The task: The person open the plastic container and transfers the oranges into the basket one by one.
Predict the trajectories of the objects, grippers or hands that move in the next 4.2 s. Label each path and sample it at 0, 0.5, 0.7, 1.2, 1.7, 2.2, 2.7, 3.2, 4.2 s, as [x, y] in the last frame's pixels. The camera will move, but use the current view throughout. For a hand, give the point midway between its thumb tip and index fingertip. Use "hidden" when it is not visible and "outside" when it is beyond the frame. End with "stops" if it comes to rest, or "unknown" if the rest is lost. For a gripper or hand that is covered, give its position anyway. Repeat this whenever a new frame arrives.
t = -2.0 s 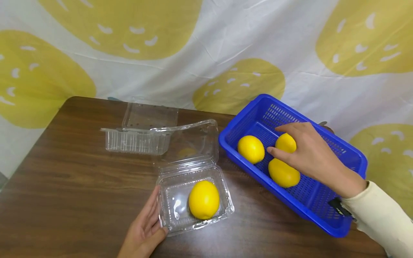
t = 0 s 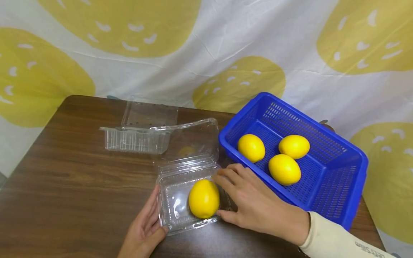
orange citrus fruit: [204, 199] [204, 198] [202, 197] [199, 193] [197, 191] [197, 191] [203, 184] [224, 169] [257, 144]
left hand: [169, 202] [169, 201] [169, 200] [169, 194] [172, 188] [166, 184] stops
right hand: [216, 191] [210, 194] [207, 194] [202, 190] [200, 185] [197, 186] [205, 181] [224, 164] [256, 143]

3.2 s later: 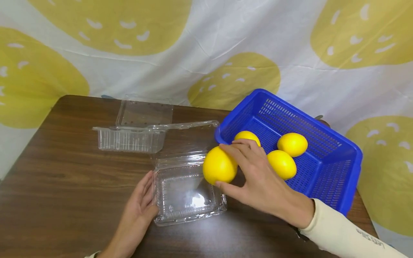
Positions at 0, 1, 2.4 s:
orange citrus fruit: [220, 166] [252, 141] [283, 136]
right hand: [220, 162] [251, 140] [279, 131]

